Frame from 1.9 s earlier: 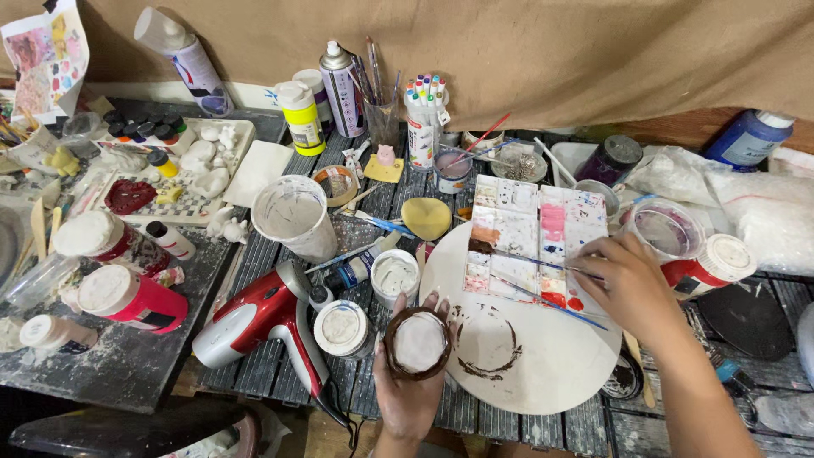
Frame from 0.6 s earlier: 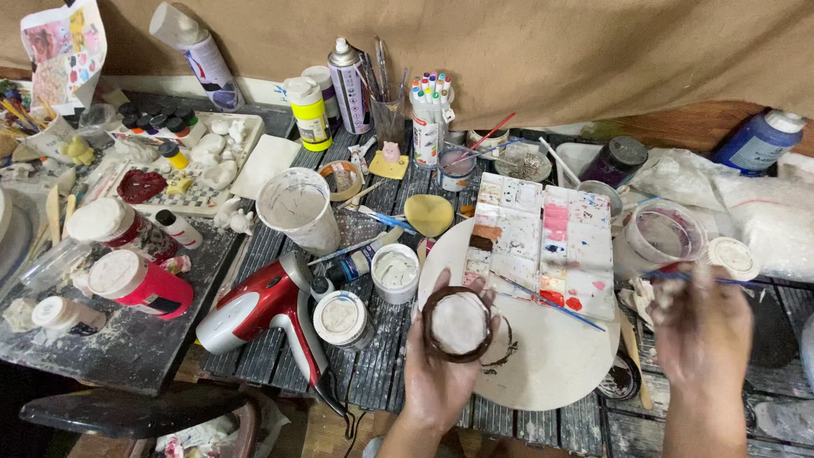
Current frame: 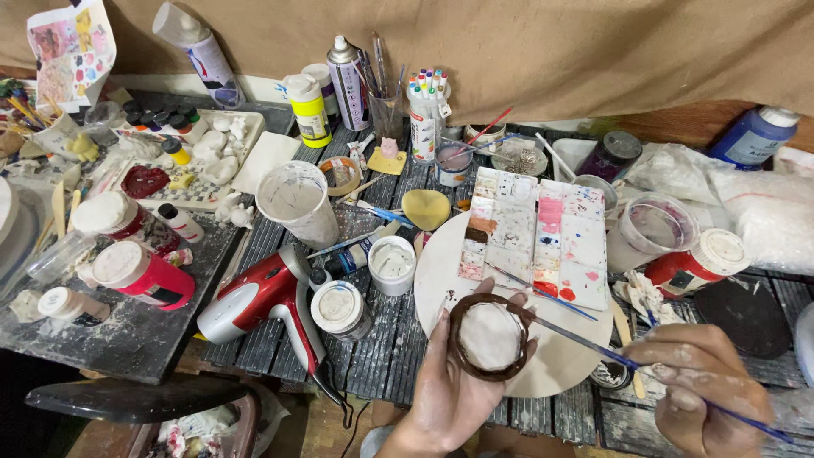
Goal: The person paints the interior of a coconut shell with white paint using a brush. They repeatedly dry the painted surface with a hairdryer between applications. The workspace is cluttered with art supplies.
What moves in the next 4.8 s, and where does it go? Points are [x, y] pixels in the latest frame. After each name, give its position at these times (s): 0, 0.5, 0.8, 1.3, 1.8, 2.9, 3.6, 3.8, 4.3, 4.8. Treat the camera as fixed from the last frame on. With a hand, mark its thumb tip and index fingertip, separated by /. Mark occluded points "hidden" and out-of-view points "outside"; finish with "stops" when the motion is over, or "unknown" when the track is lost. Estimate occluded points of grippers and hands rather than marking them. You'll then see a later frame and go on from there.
brown coconut shell with white interior: [490, 337] [490, 339] [493, 340] [493, 340] [494, 338] [498, 341] [500, 345] stops
long blue paintbrush with brown-stained tip: [646, 371] [625, 370] [618, 379] [622, 383] [631, 376] [634, 362] [634, 341] [640, 348] [656, 355] [648, 374]
left hand: [442, 312]/[491, 282] [444, 313]/[497, 284] [446, 313]/[500, 285] [447, 314]/[500, 287] [446, 313]/[500, 286] [452, 314]/[510, 290] [453, 314]/[517, 293] [452, 313]/[515, 292] [456, 315]/[514, 292] [459, 315]/[518, 292]
right hand: [676, 374]/[679, 366] [633, 375]/[637, 366] [632, 395]/[641, 384] [634, 406]/[634, 387] [642, 387]/[638, 379] [671, 378]/[695, 363] [676, 343]/[684, 334] [665, 346]/[674, 343] [696, 360]/[710, 356] [685, 384]/[707, 375]

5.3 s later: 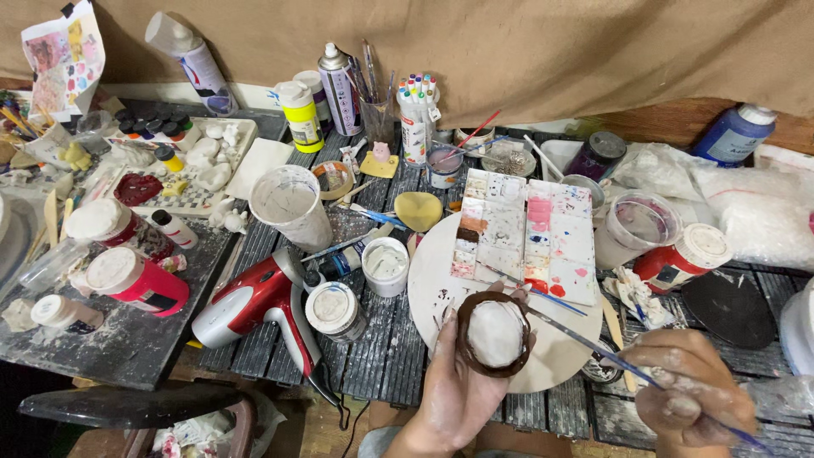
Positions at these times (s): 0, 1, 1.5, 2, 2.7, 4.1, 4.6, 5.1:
brown coconut shell with white interior: [493, 335] [487, 330] [488, 330] [486, 332] [483, 335] [485, 353] [482, 367] [482, 383]
long blue paintbrush with brown-stained tip: [644, 377] [611, 379] [595, 376] [599, 379] [598, 386] [609, 430] [666, 399] [642, 440]
left hand: [450, 312]/[498, 284] [454, 319]/[479, 285] [453, 321]/[479, 287] [448, 320]/[478, 288] [444, 325]/[478, 290] [448, 340]/[476, 298] [444, 359]/[474, 312] [439, 375]/[472, 322]
right hand: [666, 369]/[682, 363] [621, 384]/[638, 377] [601, 374]/[620, 369] [609, 377]/[630, 375] [598, 406]/[611, 394] [599, 430]/[620, 432] [719, 420]/[717, 414] outside/[672, 438]

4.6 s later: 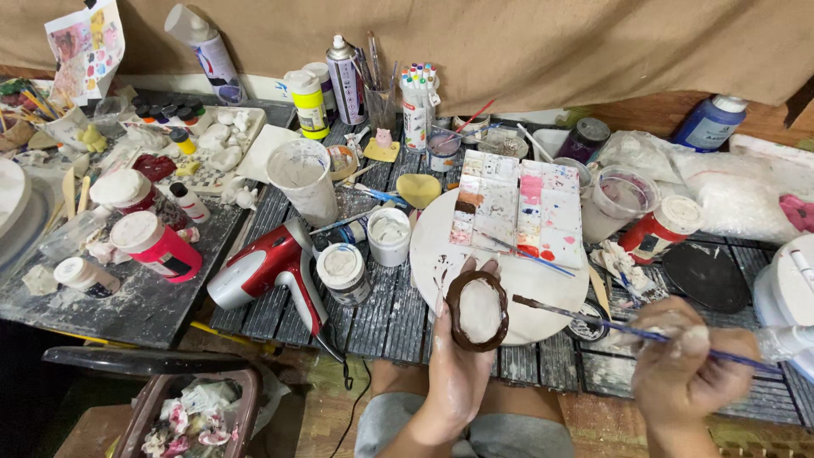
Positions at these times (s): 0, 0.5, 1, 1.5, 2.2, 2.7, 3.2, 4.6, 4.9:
brown coconut shell with white interior: [478, 310] [478, 322] [477, 326] [475, 327] [473, 325] [476, 328] [475, 328] [474, 275] [471, 276]
long blue paintbrush with brown-stained tip: [644, 333] [622, 370] [597, 379] [604, 389] [587, 386] [594, 390] [588, 394] [571, 320] [564, 319]
left hand: [443, 302]/[471, 264] [439, 314]/[469, 270] [437, 319]/[466, 272] [437, 321]/[464, 274] [442, 322]/[463, 276] [439, 321]/[464, 275] [440, 323]/[463, 275] [444, 274]/[463, 236] [444, 274]/[459, 237]
right hand: [688, 344]/[689, 345] [660, 381]/[650, 369] [607, 385]/[607, 386] [627, 397]/[652, 403] [594, 390]/[615, 390] [601, 394]/[614, 382] [592, 384]/[607, 389] [584, 331]/[587, 323] [584, 326]/[584, 319]

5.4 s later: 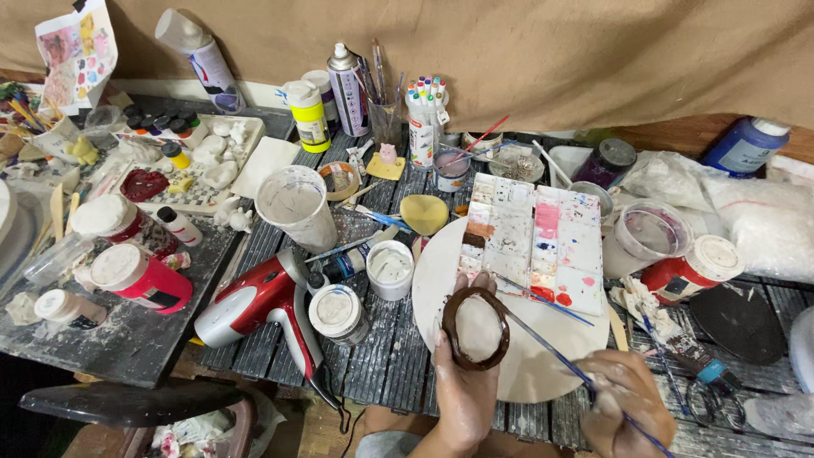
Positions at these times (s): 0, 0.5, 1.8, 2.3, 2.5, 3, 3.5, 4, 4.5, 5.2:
brown coconut shell with white interior: [476, 328] [473, 327] [480, 299] [490, 288] [449, 253] [433, 236] [441, 240] [455, 245] stops
long blue paintbrush with brown-stained tip: [585, 379] [587, 383] [571, 340] [587, 331] [623, 283] [522, 254] [548, 245] [556, 292] [548, 303] [542, 299]
left hand: [444, 329]/[463, 283] [440, 325]/[463, 283] [442, 292]/[475, 261] [452, 278]/[488, 253] [410, 244]/[446, 219] [404, 228]/[428, 199] [411, 230]/[439, 203] [429, 231]/[461, 208] [432, 231]/[465, 210] [436, 236]/[467, 212]
right hand: [610, 386]/[601, 389] [600, 383]/[588, 383] [574, 348]/[584, 335] [587, 339]/[599, 327] [654, 292]/[660, 287] [541, 266]/[540, 256] [572, 249]/[569, 245] [568, 302]/[562, 300] [559, 308]/[554, 305] [553, 314]/[547, 300]

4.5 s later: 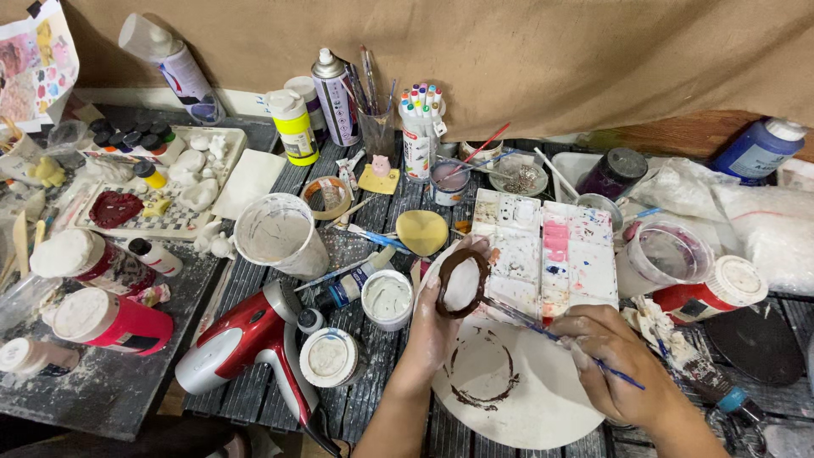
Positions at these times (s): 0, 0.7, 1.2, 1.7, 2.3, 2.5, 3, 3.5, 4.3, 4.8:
brown coconut shell with white interior: [462, 284] [465, 285] [467, 286] [461, 286] [460, 285] [460, 285] [458, 284] [456, 285] [459, 303] [461, 305]
long blue paintbrush with brown-stained tip: [562, 342] [557, 341] [565, 337] [587, 328] [585, 326] [585, 329] [572, 367] [573, 381] [556, 395] [558, 398]
left hand: [434, 270]/[469, 240] [439, 276]/[471, 243] [439, 278]/[475, 243] [424, 271]/[472, 243] [422, 268]/[471, 241] [421, 268]/[472, 243] [420, 269]/[468, 241] [419, 268]/[466, 242] [408, 293]/[480, 259] [415, 278]/[484, 258]
right hand: [575, 348]/[568, 344] [569, 356]/[563, 343] [574, 343]/[568, 339] [620, 319]/[623, 325] [610, 323]/[606, 325] [610, 325]/[606, 325] [583, 368]/[580, 359] [582, 388]/[579, 379] [588, 399]/[578, 401] [611, 410]/[616, 405]

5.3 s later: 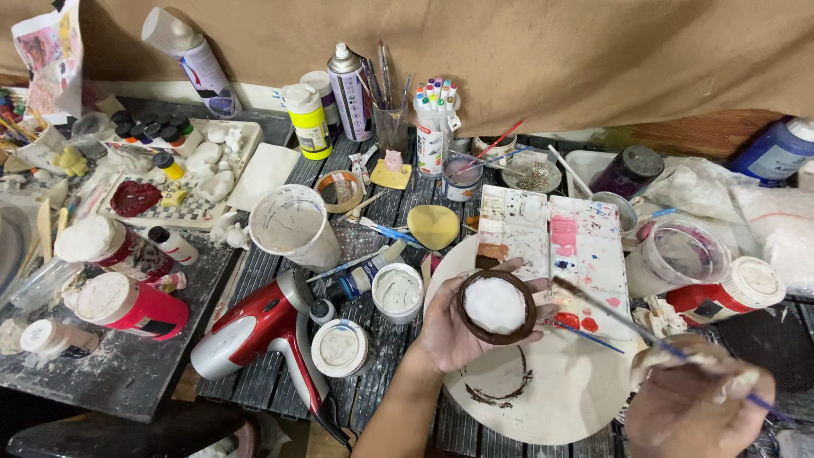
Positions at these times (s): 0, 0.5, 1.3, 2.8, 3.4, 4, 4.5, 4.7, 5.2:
brown coconut shell with white interior: [496, 307] [501, 298] [508, 315] [536, 362] [543, 367] [538, 363] [533, 354] [528, 350] [472, 333]
long blue paintbrush with brown-stained tip: [664, 345] [702, 330] [648, 393] [649, 359] [657, 367] [653, 359] [694, 362] [702, 332] [680, 304]
left hand: [462, 271]/[521, 260] [460, 268]/[506, 252] [470, 308]/[499, 265] [508, 308]/[573, 315] [515, 309]/[586, 326] [507, 307]/[581, 323] [495, 305]/[563, 321] [493, 306]/[557, 313] [434, 309]/[486, 285]
right hand: [742, 381]/[707, 378] [742, 365]/[729, 362] [682, 403]/[684, 407] [663, 370]/[663, 367] [669, 376]/[671, 366] [663, 362]/[668, 357] [703, 361]/[718, 358] [744, 332]/[743, 348] [712, 303]/[708, 320]

